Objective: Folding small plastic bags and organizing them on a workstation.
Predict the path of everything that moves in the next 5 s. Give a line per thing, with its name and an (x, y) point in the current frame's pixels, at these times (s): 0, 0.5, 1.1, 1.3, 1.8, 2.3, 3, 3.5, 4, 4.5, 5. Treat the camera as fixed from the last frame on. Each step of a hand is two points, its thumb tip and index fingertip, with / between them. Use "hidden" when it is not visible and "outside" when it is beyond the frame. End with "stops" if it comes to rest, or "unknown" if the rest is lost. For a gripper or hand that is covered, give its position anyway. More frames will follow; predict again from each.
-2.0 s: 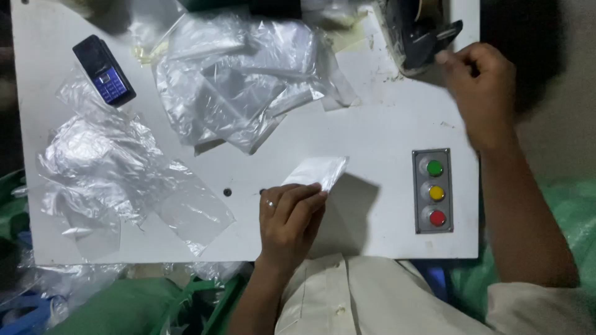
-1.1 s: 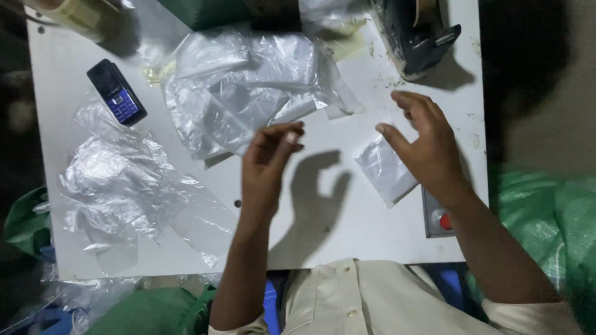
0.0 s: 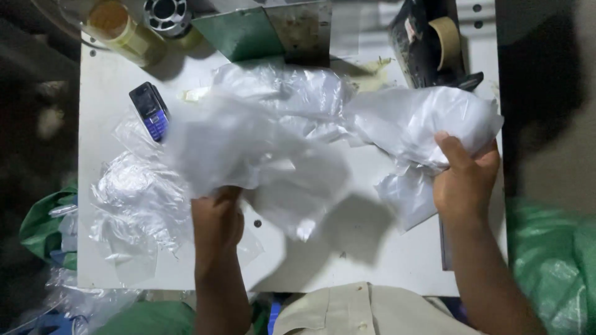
stack of clear plastic bags: (428, 121) (400, 224) (350, 277) (354, 259) (348, 256) (314, 280) (291, 273) (258, 285) (262, 263) (246, 259) (253, 246)
stack of clear plastic bags: (247, 154) (321, 205) stops
small clear wrapper bag: (244, 244) (244, 244) (244, 244) (244, 244) (202, 266) (246, 255) (261, 255) (250, 306) (239, 257) (235, 252) (254, 245)
left hand: (225, 193)/(246, 178) (310, 206)/(276, 185) (345, 277)/(341, 277) (342, 281)/(319, 244) (235, 278)/(219, 279) (279, 260)/(269, 266) (281, 257)/(279, 265) (256, 259)/(258, 260) (283, 272)/(274, 265) (260, 265)/(255, 261) (262, 262)/(251, 251)
right hand: (439, 136)/(467, 111) (422, 256)/(431, 240) (373, 301)/(364, 270) (370, 267)/(369, 247) (355, 253)/(354, 243) (322, 282)/(314, 245) (307, 277)/(290, 258) (285, 286)/(266, 264) (285, 265)/(283, 238) (282, 275)/(276, 281) (282, 233)/(287, 211)

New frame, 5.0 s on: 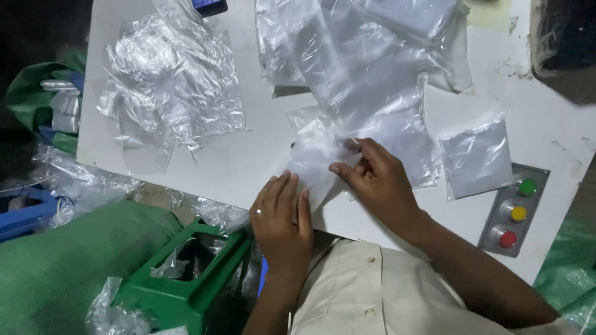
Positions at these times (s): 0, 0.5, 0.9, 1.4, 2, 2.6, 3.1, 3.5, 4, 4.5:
stack of clear plastic bags: (315, 167) (306, 195) (326, 225) (328, 229) (315, 211) (349, 207) (355, 197) (478, 201) (504, 150) (504, 150)
stack of clear plastic bags: (386, 140) (386, 140) (386, 140) (386, 140) (386, 140) (386, 140) (386, 140) (386, 140) (386, 140) (376, 160)
small clear wrapper bag: (315, 167) (303, 196) (321, 225) (323, 228) hidden hidden hidden hidden hidden hidden
left hand: (305, 191)/(296, 176) (298, 187)/(282, 168) (320, 221)/(309, 215) (311, 216)/(303, 215) (305, 232)/(296, 239) (366, 236)/(360, 236) (375, 231)/(374, 229) (347, 185)/(346, 180) (360, 221)/(353, 223) (383, 138)/(348, 156)
right hand: (335, 166)/(345, 143) (303, 195)/(296, 163) (326, 221)/(317, 175) (325, 213)/(328, 206) (510, 97)/(522, 89) outside (384, 213)/(409, 234) (470, 204)/(506, 197) (365, 249)/(369, 196) (415, 167)/(416, 163)

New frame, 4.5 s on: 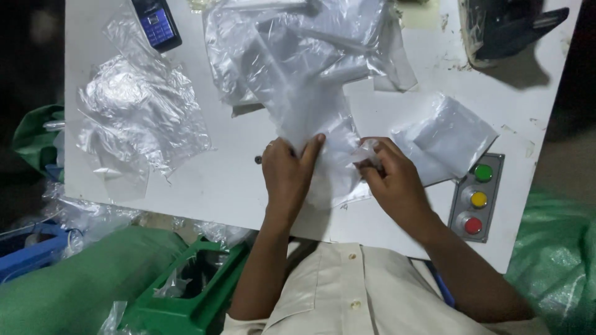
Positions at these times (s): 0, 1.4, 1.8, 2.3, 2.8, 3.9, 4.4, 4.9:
stack of clear plastic bags: (331, 158) (358, 189) (355, 187) (350, 194) (360, 228) (378, 183) (341, 186) (329, 178)
small clear wrapper bag: hidden hidden hidden hidden (170, 135) (207, 130) (321, 180) (335, 163)
left hand: (324, 138)/(299, 158) (323, 202)/(321, 187) (306, 224)/(307, 165) (313, 201)/(308, 154) (152, 135)/(156, 135) (194, 125)/(178, 142) (315, 178)/(321, 184) (331, 171)/(332, 186)
right hand: (362, 161)/(362, 157) (358, 206)/(362, 195) (368, 200)/(360, 170) (347, 210)/(340, 175) (353, 236)/(346, 228) (365, 196)/(368, 181) (345, 198)/(346, 184) (357, 201)/(343, 179)

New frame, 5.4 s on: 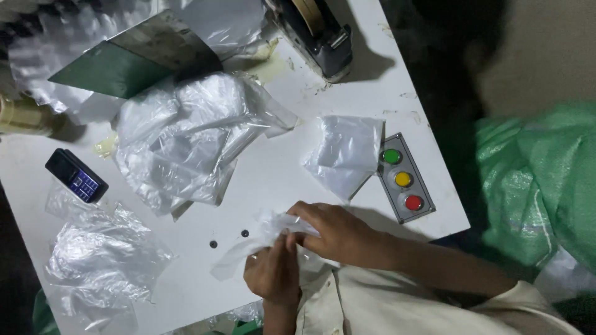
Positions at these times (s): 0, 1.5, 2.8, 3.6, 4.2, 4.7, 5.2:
stack of clear plastic bags: (289, 233) (276, 245) (289, 219) (312, 236) (302, 242) (312, 249) (281, 235)
small clear wrapper bag: (256, 247) (256, 238) (275, 222) (298, 238) (288, 243) (299, 249) hidden
single clear plastic bag: (223, 28) hidden hidden (261, 162) stops
left hand: (292, 235)/(282, 235) (258, 240)/(262, 236) (268, 216)/(256, 211) (295, 234)/(288, 228) (281, 240)/(276, 232) (288, 244)/(284, 241) (264, 253)/(254, 257)
right hand: (296, 240)/(291, 219) (295, 281)/(280, 259) unknown

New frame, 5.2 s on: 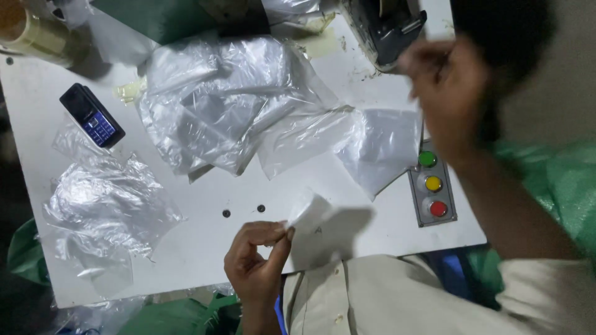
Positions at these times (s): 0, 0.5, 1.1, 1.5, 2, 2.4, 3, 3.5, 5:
stack of clear plastic bags: (303, 216) (316, 185) (347, 194) (333, 152) stops
stack of clear plastic bags: hidden hidden (278, 8) outside (323, 7) (356, 81) (291, 156) (335, 257) (315, 186)
stack of clear plastic bags: (116, 37) (116, 37) (116, 37) (110, 21) (37, 51) (261, 182) (255, 188) stops
left hand: (293, 230)/(285, 233) (328, 209)/(325, 210) (320, 172)/(311, 166) (68, 21)/(96, 47) (66, 80)/(42, 86) (262, 182)/(187, 169) (310, 189)/(305, 178) (319, 287)/(319, 248) (274, 232)/(269, 208)
right hand: (399, 65)/(409, 64) (417, 55)/(432, 70) (340, 157)/(363, 136) outside (338, 38)/(371, 25) (369, 105)/(384, 88) (369, 174)/(350, 131) (363, 270)/(339, 225) (322, 201)/(349, 181)

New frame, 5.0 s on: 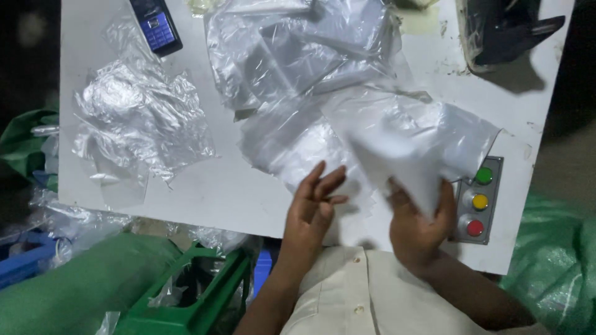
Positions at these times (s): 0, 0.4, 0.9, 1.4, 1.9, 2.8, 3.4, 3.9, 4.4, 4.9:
stack of clear plastic bags: (399, 163) (335, 197) (421, 116) (352, 187) (361, 201) (437, 192) (420, 183) (421, 203) (422, 205) (452, 157)
small clear wrapper bag: hidden hidden (183, 130) (322, 197) (350, 213) (424, 193) (410, 186) (411, 209) (412, 211) hidden
left hand: (330, 194)/(328, 169) (315, 202)/(321, 164) (174, 137)/(176, 142) (304, 180)/(315, 191) (349, 179)/(346, 180) (420, 209)/(429, 178) (405, 184)/(398, 171) (405, 205)/(398, 196) (402, 196)/(394, 187) (426, 190)/(428, 191)
right hand: (382, 182)/(419, 171) (342, 213)/(344, 177) (411, 128)/(431, 110) (343, 202)/(344, 186) (354, 217)/(345, 185) (431, 200)/(441, 187) (400, 237)/(410, 207) (420, 208)/(419, 195) (417, 199)/(421, 191) outside

